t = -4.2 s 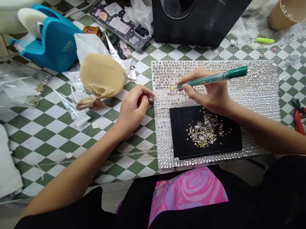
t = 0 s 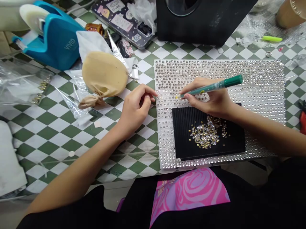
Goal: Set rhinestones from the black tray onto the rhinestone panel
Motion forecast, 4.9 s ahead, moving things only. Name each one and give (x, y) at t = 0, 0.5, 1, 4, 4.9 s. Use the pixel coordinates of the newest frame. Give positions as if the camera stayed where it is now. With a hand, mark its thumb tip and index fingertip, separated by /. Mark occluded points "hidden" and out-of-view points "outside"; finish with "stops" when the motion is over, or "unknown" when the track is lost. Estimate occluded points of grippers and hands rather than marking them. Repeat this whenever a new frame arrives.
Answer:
green rhinestone picker pen: (209, 88) (240, 97) (245, 124) hidden (249, 124)
right hand: (185, 97)/(182, 98) (203, 106)/(198, 108) (210, 128)/(206, 132) unknown

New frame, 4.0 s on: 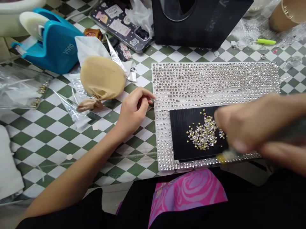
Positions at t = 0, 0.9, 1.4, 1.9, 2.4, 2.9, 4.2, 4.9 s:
green rhinestone picker pen: hidden (244, 126) (251, 117) (221, 92) (239, 81) (240, 89) (261, 82) (261, 93)

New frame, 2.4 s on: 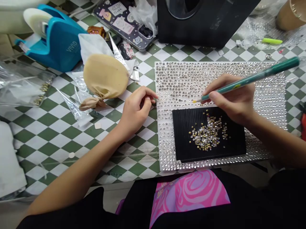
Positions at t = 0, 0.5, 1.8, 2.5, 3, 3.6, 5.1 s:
green rhinestone picker pen: (246, 81) (247, 89) (270, 82) (270, 94) (247, 119) (237, 128) (240, 119)
right hand: (208, 94)/(207, 98) (237, 95)/(233, 100) (251, 86)/(243, 85) (245, 105)/(245, 103) (212, 123)/(210, 117) (205, 134)/(206, 136) (205, 125)/(210, 130)

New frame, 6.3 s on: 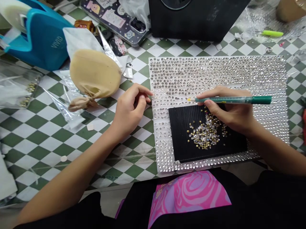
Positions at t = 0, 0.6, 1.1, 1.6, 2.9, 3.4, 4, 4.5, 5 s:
green rhinestone picker pen: (229, 100) (227, 100) (233, 99) (239, 122) (202, 78) (246, 90) (253, 137) (254, 98) (196, 69)
right hand: (204, 103)/(198, 101) (203, 103)/(195, 99) (206, 102)/(199, 98) (208, 127)/(201, 130) (178, 86)/(176, 89) (205, 97)/(199, 98) (218, 135)/(207, 134) (214, 104)/(209, 105) (172, 82)/(173, 88)

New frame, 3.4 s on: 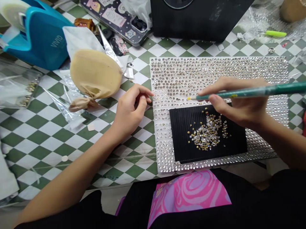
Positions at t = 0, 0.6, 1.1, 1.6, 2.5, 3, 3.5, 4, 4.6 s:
green rhinestone picker pen: (249, 93) (254, 140) (257, 101) (198, 70) (197, 75) (241, 73) (260, 135) (261, 135) (257, 129)
right hand: (206, 99)/(201, 100) (218, 136)/(208, 136) (216, 106)/(210, 107) (173, 83)/(174, 89) (170, 89)/(172, 92) (193, 87)/(191, 93) (224, 130)/(217, 131) (225, 131)/(217, 132) (223, 125)/(217, 126)

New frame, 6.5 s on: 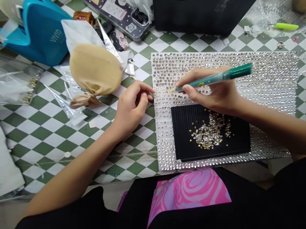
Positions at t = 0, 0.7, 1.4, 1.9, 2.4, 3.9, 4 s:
green rhinestone picker pen: (211, 80) (253, 134) (251, 104) (204, 88) (239, 98) (198, 78) (197, 78)
right hand: (183, 89)/(179, 93) (215, 132)/(209, 136) (203, 106)/(198, 109) (178, 92)/(177, 99) (195, 100)/(195, 107) (169, 90)/(171, 94) (168, 90)/(171, 94)

